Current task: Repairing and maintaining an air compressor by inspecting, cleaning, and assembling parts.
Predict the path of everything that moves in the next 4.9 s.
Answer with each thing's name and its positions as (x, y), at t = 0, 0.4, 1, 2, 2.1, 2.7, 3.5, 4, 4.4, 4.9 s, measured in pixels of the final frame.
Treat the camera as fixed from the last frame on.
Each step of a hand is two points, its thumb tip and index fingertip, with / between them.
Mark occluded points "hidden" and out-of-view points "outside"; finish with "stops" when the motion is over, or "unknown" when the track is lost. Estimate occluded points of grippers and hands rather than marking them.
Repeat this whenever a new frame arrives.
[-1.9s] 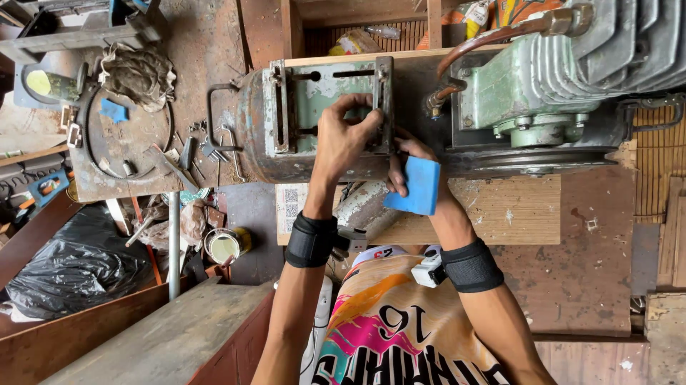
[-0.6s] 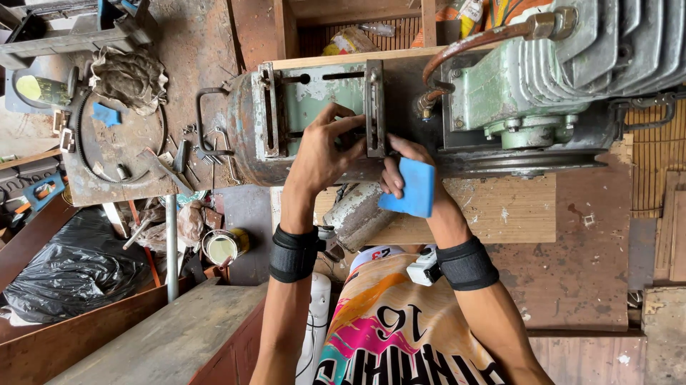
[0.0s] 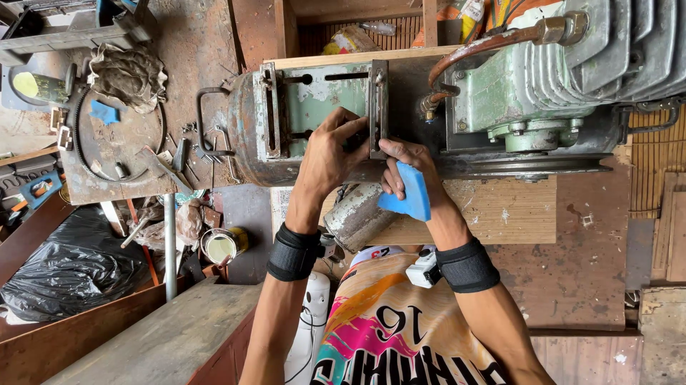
blue sanding sponge: (411, 192) (413, 192) (414, 190) (414, 189) (415, 188) (412, 190) (413, 189) (421, 195) (432, 197) (442, 192)
slotted metal bracket: (378, 109) (378, 110) (375, 111) (376, 107) (376, 109) (374, 108) (379, 106) (384, 105) (389, 99) (393, 95)
left hand: (369, 141)/(368, 118) (370, 139)/(366, 119) (365, 144)/(365, 125) (368, 143)/(368, 121) (369, 141)/(367, 121) (367, 138)/(363, 118) (370, 144)/(365, 117) (380, 116)/(374, 119) (386, 112)/(385, 119) (387, 107)/(387, 121)
right hand: (388, 143)/(385, 160) (395, 138)/(396, 159) (399, 142)/(375, 139) (398, 140)/(374, 137) (399, 141)/(376, 137) (398, 141)/(372, 136) (400, 141)/(375, 132) (407, 145)/(382, 130) (416, 140)/(389, 129) (422, 133)/(394, 126)

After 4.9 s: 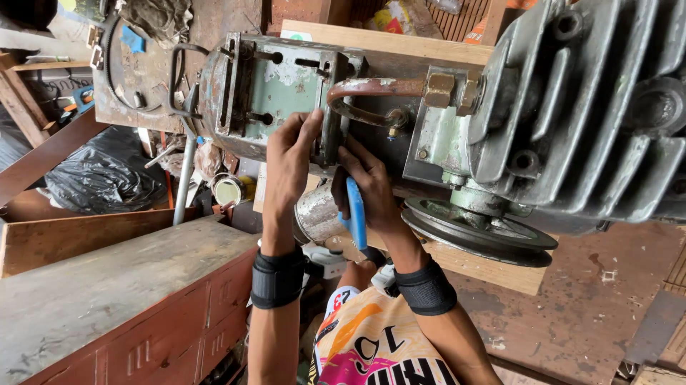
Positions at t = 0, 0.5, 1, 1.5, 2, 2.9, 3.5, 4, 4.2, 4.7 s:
blue sanding sponge: (355, 214) (355, 212) (321, 244) (304, 287) (270, 312) (386, 308) (372, 262) (365, 253) (368, 259) (377, 266)
slotted metal bracket: (330, 105) (323, 114) (286, 194) (265, 264) (213, 303) (357, 271) (210, 209) (220, 103) (232, 76) (238, 64)
left hand: (319, 116)/(325, 129) (327, 123)/(314, 144) (292, 202)/(273, 218) (267, 283)/(249, 286) (206, 307)/(216, 303) (339, 290)/(344, 279) (208, 218)/(211, 208) (218, 112)/(219, 111) (229, 81)/(231, 82) (230, 70)/(231, 65)
right hand: (345, 150)/(329, 135) (348, 149)/(329, 142) (320, 192)/(327, 160) (291, 247)/(289, 233) (248, 276)/(251, 263) (360, 272)/(371, 261) (349, 230)/(353, 225) (358, 220)/(366, 221) (366, 224)/(375, 229) (381, 234)/(386, 242)

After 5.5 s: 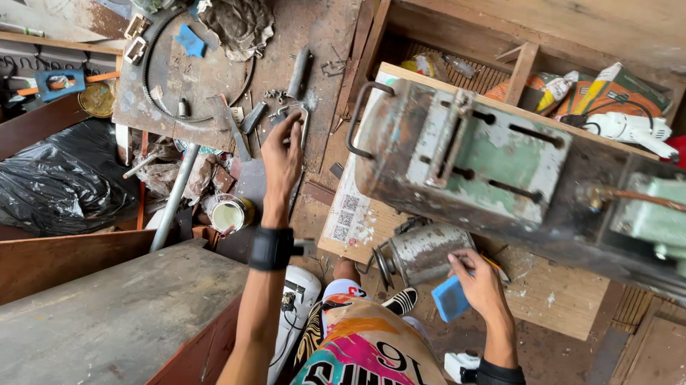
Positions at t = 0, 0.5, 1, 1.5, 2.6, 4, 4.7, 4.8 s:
blue sanding sponge: (450, 298) (479, 320) (443, 233) (525, 314) (574, 296) (568, 301) stops
orange-handled pliers: (494, 267) (494, 267) (494, 267) (494, 267) (494, 267) (500, 261) (543, 169) (544, 158)
left hand: (298, 126)/(298, 116) (449, 196)/(431, 156) (422, 179)/(425, 147) (431, 179)/(435, 148) (429, 82)/(431, 74) (436, 126)/(398, 104) (467, 137)/(434, 120) (470, 135)/(437, 120)
right hand: (452, 260)/(452, 259) (480, 242)/(483, 235) (444, 168)/(450, 151) (528, 248)/(517, 253) (553, 281)/(561, 278) (512, 286)/(514, 270) (528, 212)/(549, 195) (529, 206)/(551, 186)

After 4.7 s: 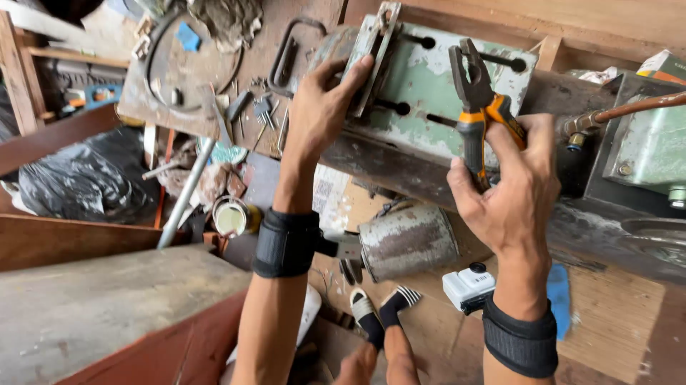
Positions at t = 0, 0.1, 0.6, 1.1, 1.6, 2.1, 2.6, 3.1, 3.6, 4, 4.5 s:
orange-handled pliers: (480, 110) (485, 97) (475, 113) (470, 116) (465, 137) (449, 140) (402, 165) (378, 160) (376, 144) (389, 146) (401, 147)
left hand: (368, 60)/(356, 63) (371, 57)/(359, 61) (373, 73)/(362, 80) (363, 75)/(360, 69) (346, 82)/(358, 72) (364, 76)/(349, 71) (367, 75)/(350, 73) (376, 80)/(357, 81) (381, 67)/(365, 75) (383, 69)/(365, 77) (387, 75)/(370, 80)
right hand: (456, 161)/(481, 136) (460, 154)/(486, 126) (456, 165)/(484, 124) (453, 162)/(477, 117) (452, 162)/(467, 124) (437, 192)/(460, 149) (387, 230)/(410, 168) (359, 225)/(390, 165) (357, 210)/(389, 163) (378, 208)/(404, 164) (405, 215)/(420, 164)

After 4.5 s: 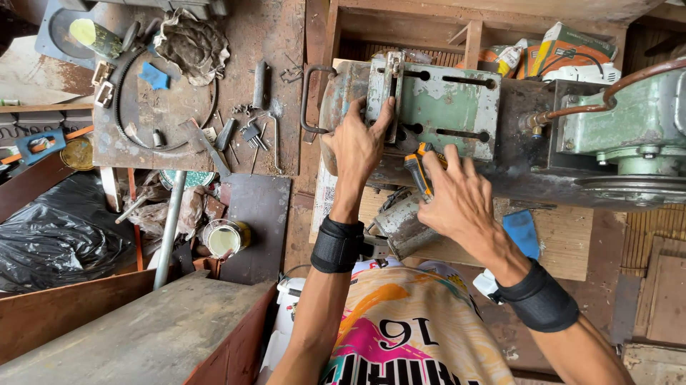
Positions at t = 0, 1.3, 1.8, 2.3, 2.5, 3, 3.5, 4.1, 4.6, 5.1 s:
orange-handled pliers: (418, 156) (421, 145) (409, 154) (413, 157) (417, 159) (422, 152) (430, 139) (416, 151) (429, 148) (431, 131)
right hand: (427, 202)/(430, 163) (424, 205)/(428, 161) (411, 204)/(424, 157) (422, 197)/(433, 160) (423, 200)/(434, 161) (444, 191)/(443, 146) (465, 166)/(452, 128) (431, 190)/(437, 143) (450, 184)/(444, 142) (468, 160)/(443, 110)

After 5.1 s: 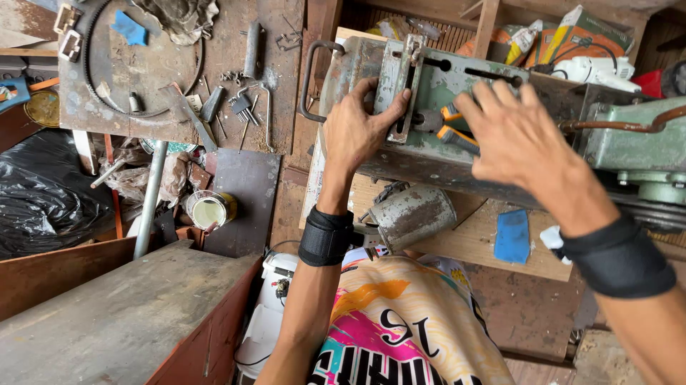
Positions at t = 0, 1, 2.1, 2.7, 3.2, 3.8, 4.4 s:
orange-handled pliers: (448, 123) (433, 135) (439, 121) (432, 145) (444, 119) (470, 113) (473, 113)
right hand: (484, 158)/(465, 100) (448, 183)/(455, 114) (479, 159)/(459, 95) (440, 187)/(454, 132) (483, 155)/(460, 93) (458, 154)/(495, 103) (407, 120)/(412, 107)

